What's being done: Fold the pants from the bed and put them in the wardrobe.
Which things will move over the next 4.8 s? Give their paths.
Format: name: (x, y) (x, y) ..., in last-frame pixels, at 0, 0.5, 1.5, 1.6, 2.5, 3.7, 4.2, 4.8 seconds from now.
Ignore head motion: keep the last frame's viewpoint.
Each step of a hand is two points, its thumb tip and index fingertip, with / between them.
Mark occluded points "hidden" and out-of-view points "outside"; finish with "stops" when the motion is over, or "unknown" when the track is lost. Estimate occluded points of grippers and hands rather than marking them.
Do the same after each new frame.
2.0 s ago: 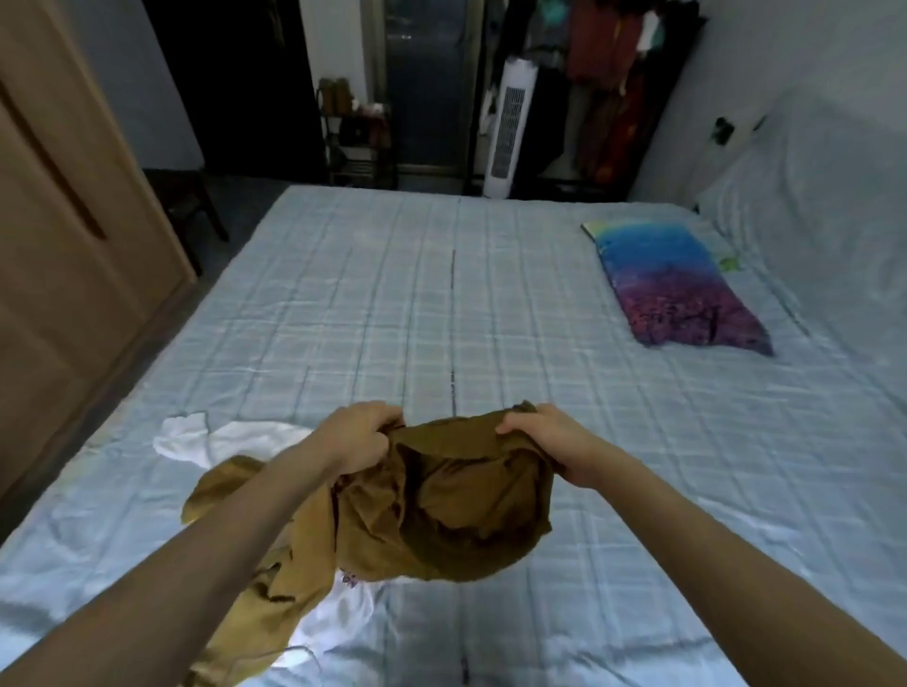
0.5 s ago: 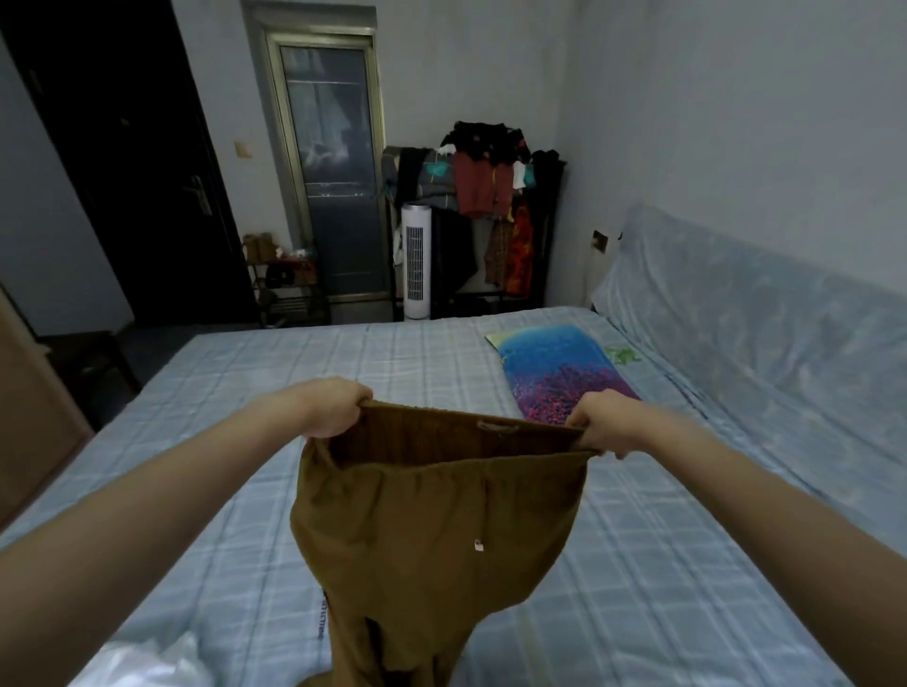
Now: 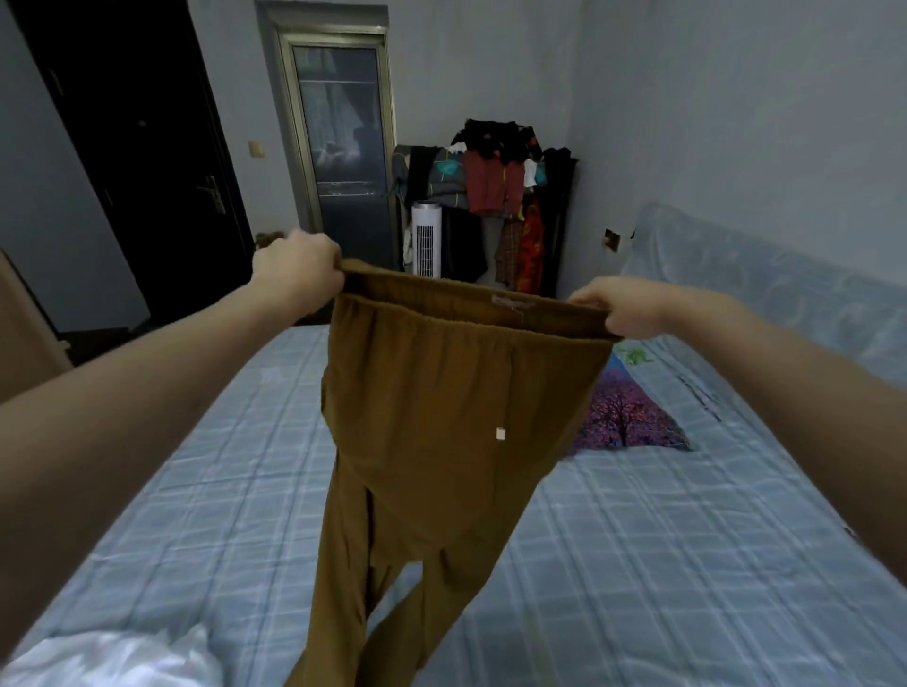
mustard-brown pants: (439, 460) (457, 344) (426, 590) (421, 617) (421, 307) (435, 667) outside outside
left hand: (336, 265)/(333, 275) (328, 142)/(340, 114) (299, 581)/(288, 605) (299, 683)/outside (330, 171)/(343, 167) outside outside outside
right hand: (607, 321)/(563, 324) (616, 221)/(632, 240) (567, 546)/(552, 565) (578, 630)/(581, 662) (509, 190)/(500, 180) outside outside outside

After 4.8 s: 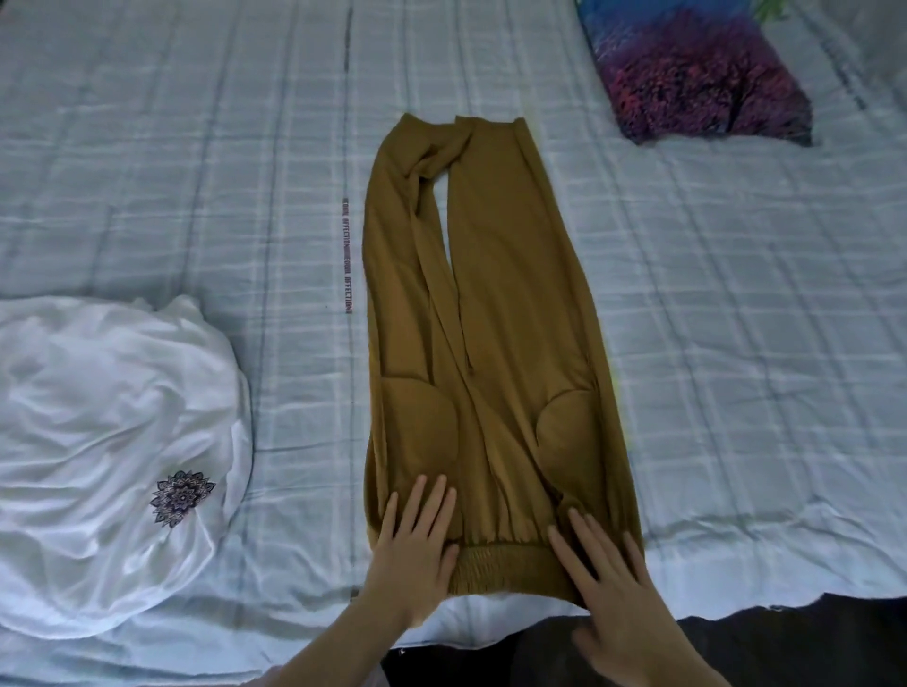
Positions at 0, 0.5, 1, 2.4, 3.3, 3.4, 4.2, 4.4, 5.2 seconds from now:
mustard-brown pants: (493, 368) (492, 370) (495, 377) (570, 368) (525, 291) (521, 287) (506, 230) (508, 237) (511, 223)
left hand: (454, 551)/(445, 507) (401, 557)/(383, 513) (351, 503)/(354, 475) (623, 443)/(625, 414) (474, 285)/(473, 280) (450, 274)/(449, 263) (464, 173)/(459, 144) (462, 165)/(456, 140) (506, 99)/(498, 95)
right hand: (579, 658)/(552, 544) (568, 639)/(549, 544) (361, 575)/(412, 541) (640, 560)/(643, 529) (517, 326)/(516, 287) (514, 302)/(519, 259) (520, 127)/(523, 129) (535, 135)/(538, 132) (529, 132)/(523, 140)

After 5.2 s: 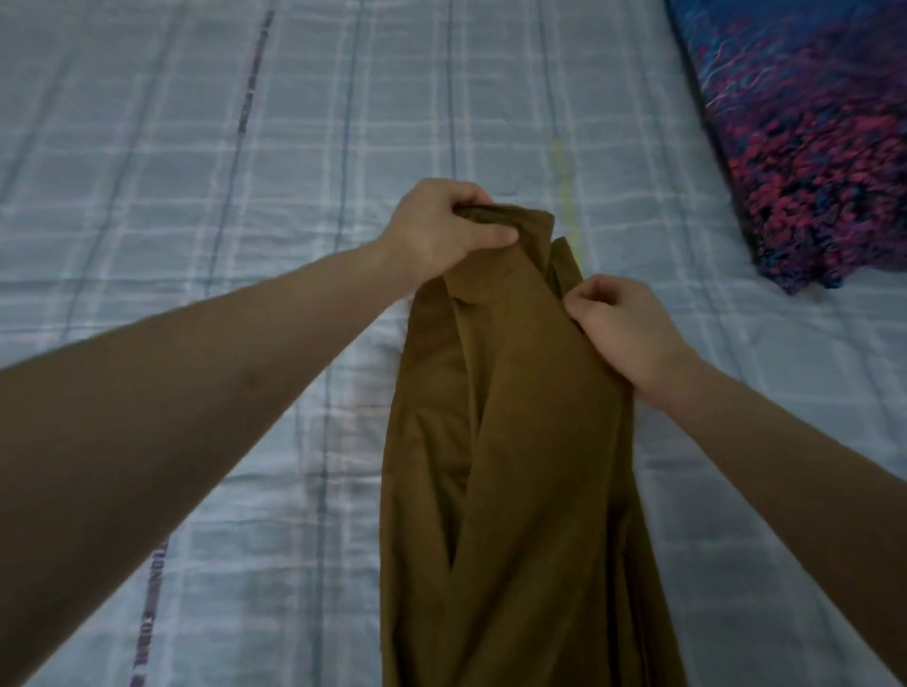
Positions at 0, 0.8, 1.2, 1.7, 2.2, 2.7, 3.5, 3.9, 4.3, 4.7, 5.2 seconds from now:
mustard-brown pants: (517, 517) (513, 528) (512, 530) (518, 565) outside outside outside outside outside hidden hidden
left hand: (519, 234)/(504, 220) (425, 285)/(423, 267) (407, 296)/(437, 257) (391, 262)/(393, 269) (446, 460)/(412, 390) outside outside outside outside unknown
right hand: (567, 296)/(555, 308) (581, 272)/(575, 278) (597, 358)/(602, 348) (639, 416)/(633, 431) (642, 577)/(673, 518) outside outside outside outside unknown

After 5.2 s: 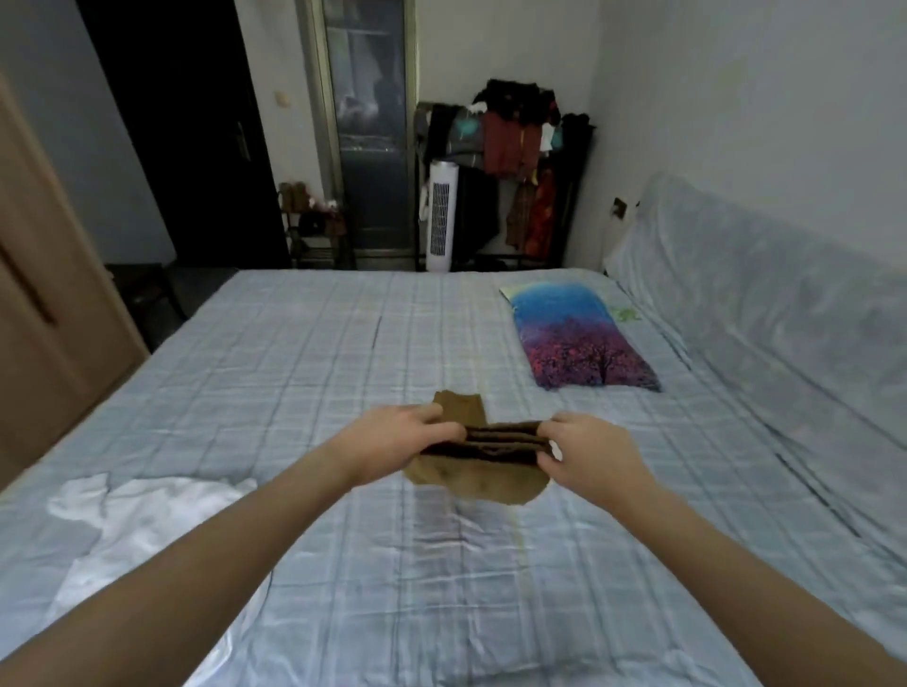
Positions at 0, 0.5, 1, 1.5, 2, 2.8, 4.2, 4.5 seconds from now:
mustard-brown pants: (479, 456) (455, 395) (466, 387) (506, 99) (517, 332) (514, 548) (508, 456) (507, 464)
left hand: (412, 444)/(466, 433) (392, 293)/(406, 309) (410, 300)/(418, 308) outside (460, 336)/(470, 335) (462, 615)/(458, 625) (495, 413)/(495, 411) (499, 426)/(502, 418)
right hand: (536, 451)/(537, 441) (523, 291)/(515, 293) (519, 308)/(514, 318) outside (574, 352)/(577, 349) (565, 649)/(569, 650) (534, 406)/(534, 412) (518, 427)/(517, 417)

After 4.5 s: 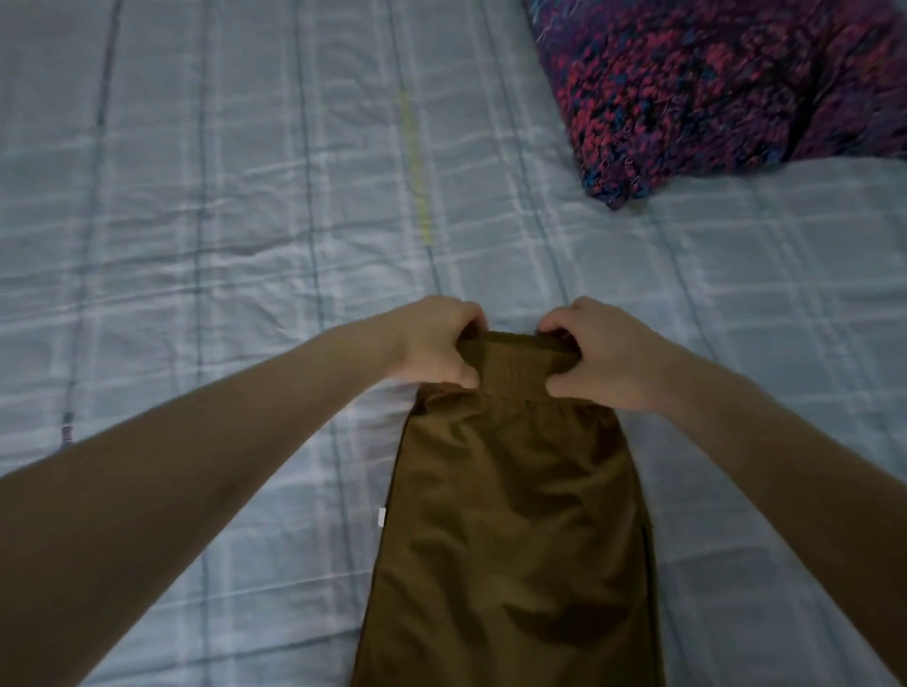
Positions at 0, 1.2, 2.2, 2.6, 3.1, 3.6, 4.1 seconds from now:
mustard-brown pants: (510, 524) outside outside outside outside outside outside
left hand: (480, 383)/(488, 343) outside outside (323, 682)/(333, 629) (382, 675)/(389, 612) outside/(386, 631) outside
right hand: (540, 383)/(534, 330) outside outside (477, 686)/(495, 623) (457, 633)/(446, 590) (469, 679)/(461, 606) outside

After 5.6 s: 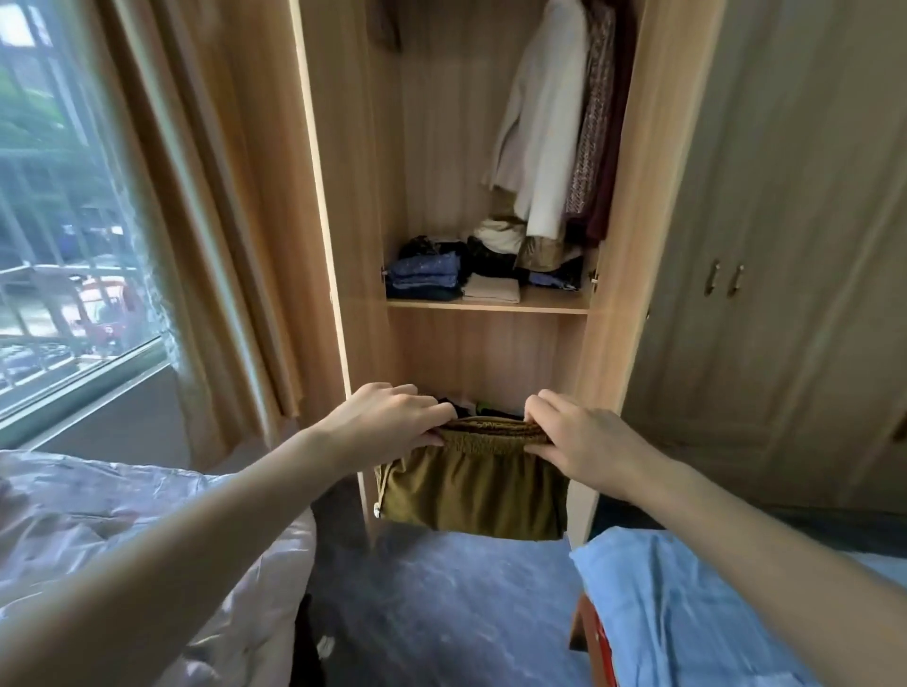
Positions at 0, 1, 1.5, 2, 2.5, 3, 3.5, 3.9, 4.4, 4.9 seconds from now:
mustard-brown pants: (475, 482) (474, 327) (467, 291) (484, 264) (492, 250) (489, 278) (488, 278) (491, 288) stops
left hand: (448, 436)/(455, 415) (461, 298)/(462, 290) (456, 270)/(459, 264) (470, 254)/(474, 252) (482, 233)/(484, 235) (472, 296)/(482, 284) (483, 283)/(486, 284) (494, 284)/(493, 277) stops
right hand: (521, 442)/(530, 424) (498, 304)/(504, 295) (486, 271)/(490, 264) (499, 249)/(500, 243) (508, 230)/(507, 227) (512, 296)/(505, 287) (509, 293)/(507, 287) (495, 281)/(502, 277) stops

